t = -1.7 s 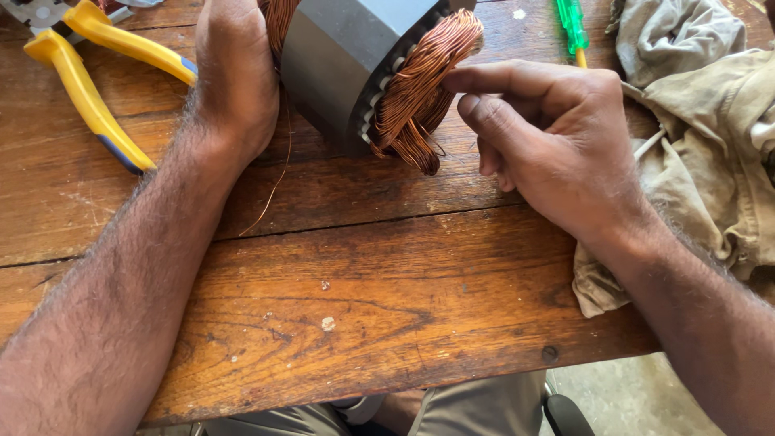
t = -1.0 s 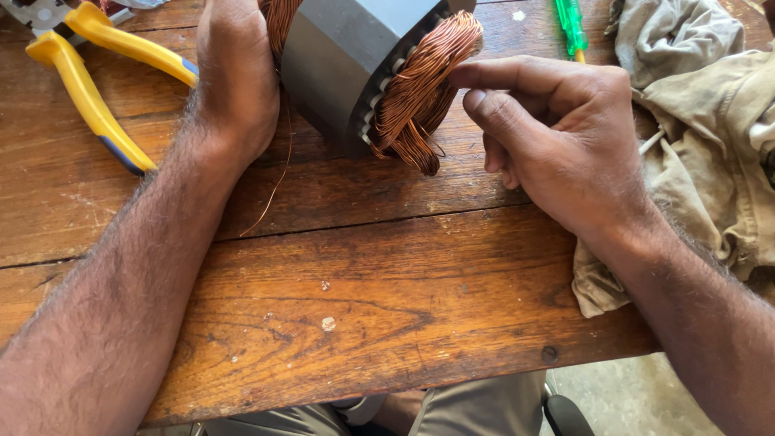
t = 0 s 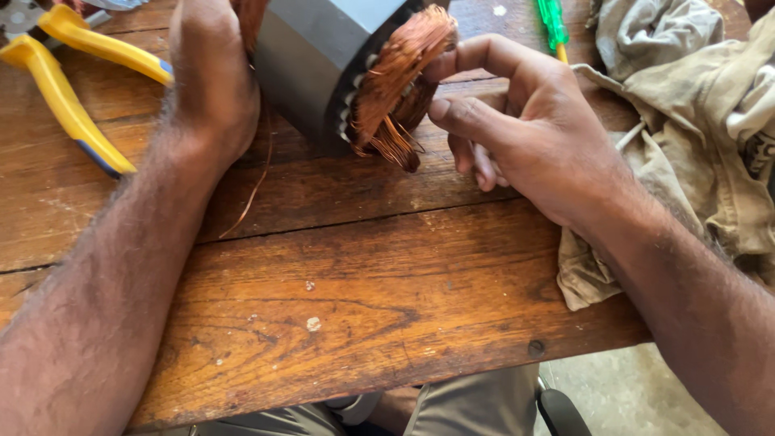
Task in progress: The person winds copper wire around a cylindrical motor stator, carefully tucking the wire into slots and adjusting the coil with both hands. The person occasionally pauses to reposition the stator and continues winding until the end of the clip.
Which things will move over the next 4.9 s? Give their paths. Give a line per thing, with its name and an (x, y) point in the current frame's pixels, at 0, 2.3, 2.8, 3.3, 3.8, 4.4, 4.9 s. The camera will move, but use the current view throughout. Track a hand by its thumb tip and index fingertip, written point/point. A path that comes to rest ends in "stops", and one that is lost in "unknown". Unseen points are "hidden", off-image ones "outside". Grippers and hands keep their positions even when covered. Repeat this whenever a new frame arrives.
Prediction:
grey motor stator with copper windings: (345, 61) (333, 98) (335, 92) (337, 74) (330, 76) (349, 63) (304, 64)
right hand: (435, 108)/(429, 81) (424, 132)/(390, 121) (427, 146)/(418, 143) (403, 151)/(391, 186) (364, 185)/(356, 181) (339, 240)/(337, 170) (379, 231)/(390, 201)

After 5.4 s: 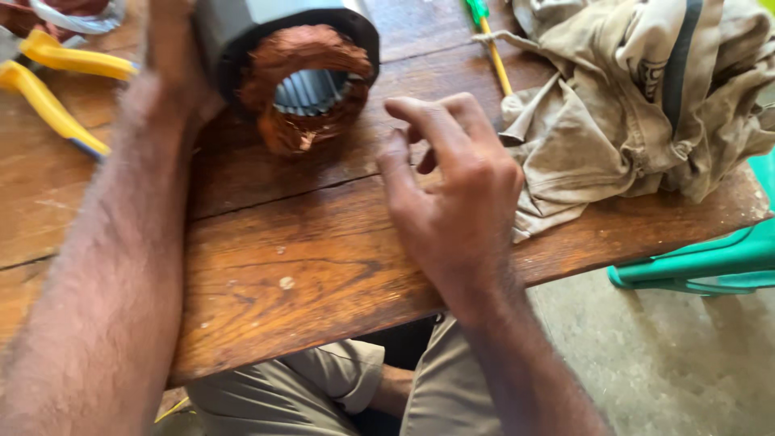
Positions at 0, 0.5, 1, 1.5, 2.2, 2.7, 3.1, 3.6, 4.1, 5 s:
grey motor stator with copper windings: (288, 61) (301, 35) (293, 37) (288, 38) (290, 37) (288, 42) (298, 51) stops
left hand: outside outside outside outside outside outside outside outside (227, 2)/outside (238, 19)/(237, 6)
right hand: (394, 134)/(390, 98) (391, 117)/(384, 79) (382, 125)/(380, 86) (373, 100)/(365, 59) (370, 99)/(362, 69) (380, 92)/(374, 57) (377, 90)/(364, 60) (374, 93)/(361, 61) (370, 91)/(360, 62) (384, 81)/(375, 66)

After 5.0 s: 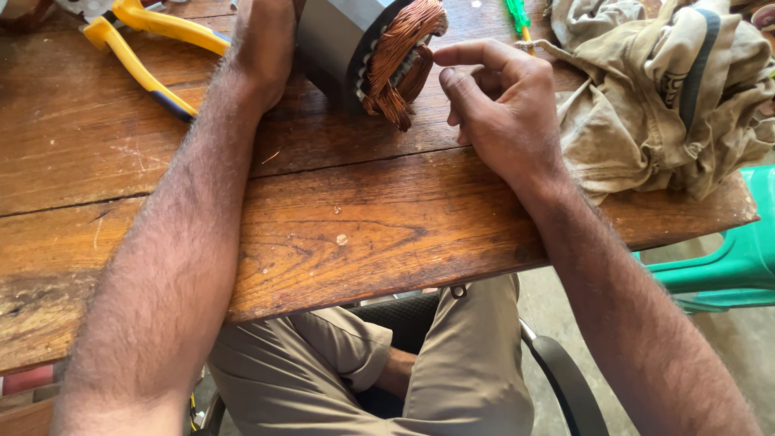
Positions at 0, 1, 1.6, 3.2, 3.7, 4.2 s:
grey motor stator with copper windings: (367, 41) (364, 47) (364, 46) (360, 88) (357, 86) (357, 62)
right hand: (446, 71)/(438, 58) (438, 83)/(434, 63) (434, 90)/(423, 58) (420, 70)/(420, 88) (418, 73)/(429, 78) (400, 86)/(399, 68)

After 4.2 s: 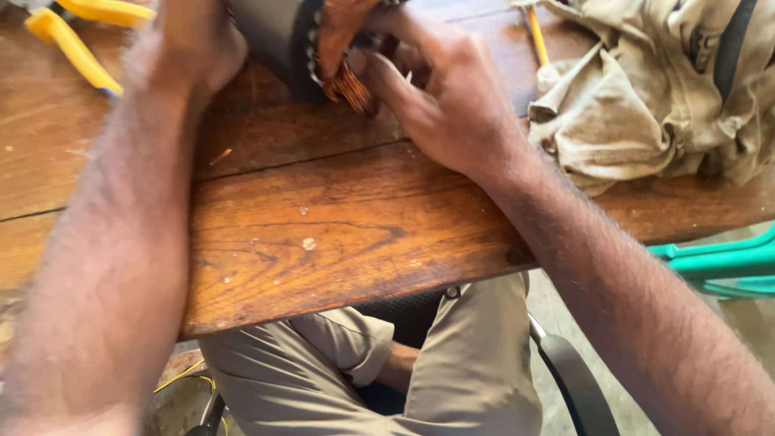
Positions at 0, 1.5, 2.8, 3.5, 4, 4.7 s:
grey motor stator with copper windings: (309, 36) outside outside outside stops
right hand: (362, 62)/(362, 40) (338, 98)/(345, 73) (394, 41)/(417, 38) (395, 39)/(422, 35) (393, 38)/(418, 22) (399, 45)/(414, 28)

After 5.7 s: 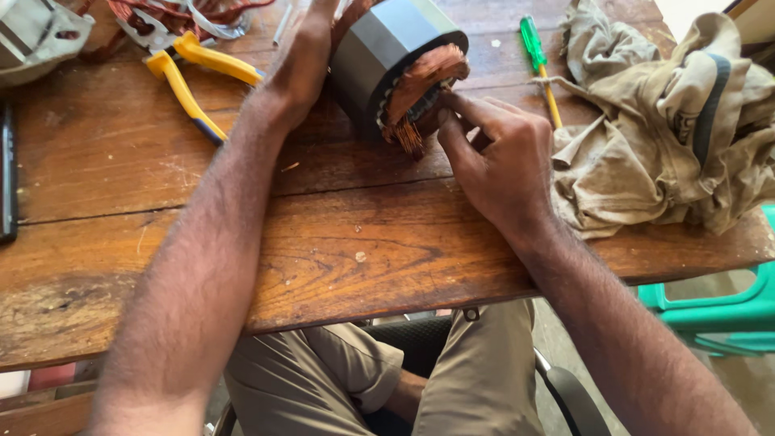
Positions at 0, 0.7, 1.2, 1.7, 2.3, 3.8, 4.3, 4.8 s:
left hand: outside outside/(346, 4) (316, 0)/(352, 10) outside/(359, 15) outside/(358, 20) (324, 32)/(331, 33) (317, 12)/(316, 10) unknown
right hand: (445, 112)/(443, 91) (445, 118)/(445, 99) (452, 110)/(443, 96) (442, 122)/(446, 108) (438, 109)/(445, 99) (418, 116)/(400, 113) (412, 154)/(413, 141) (447, 126)/(446, 109)

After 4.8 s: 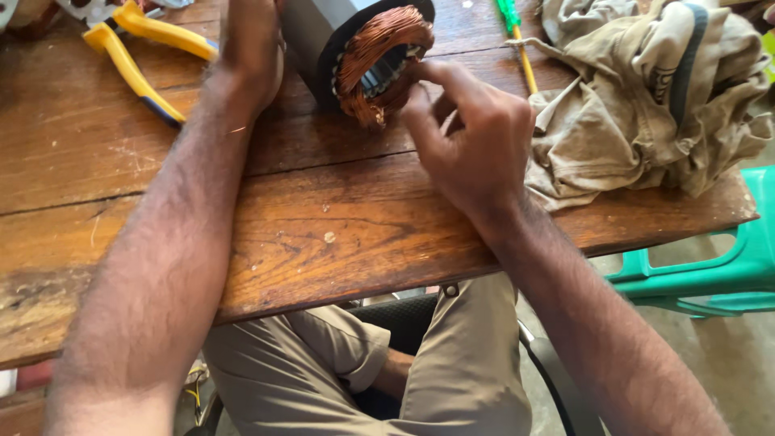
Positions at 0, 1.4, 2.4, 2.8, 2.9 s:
right hand: (412, 91)/(410, 73) (412, 87)/(410, 65) (427, 79)/(429, 55) (402, 81)/(412, 63) (402, 77)/(413, 67)

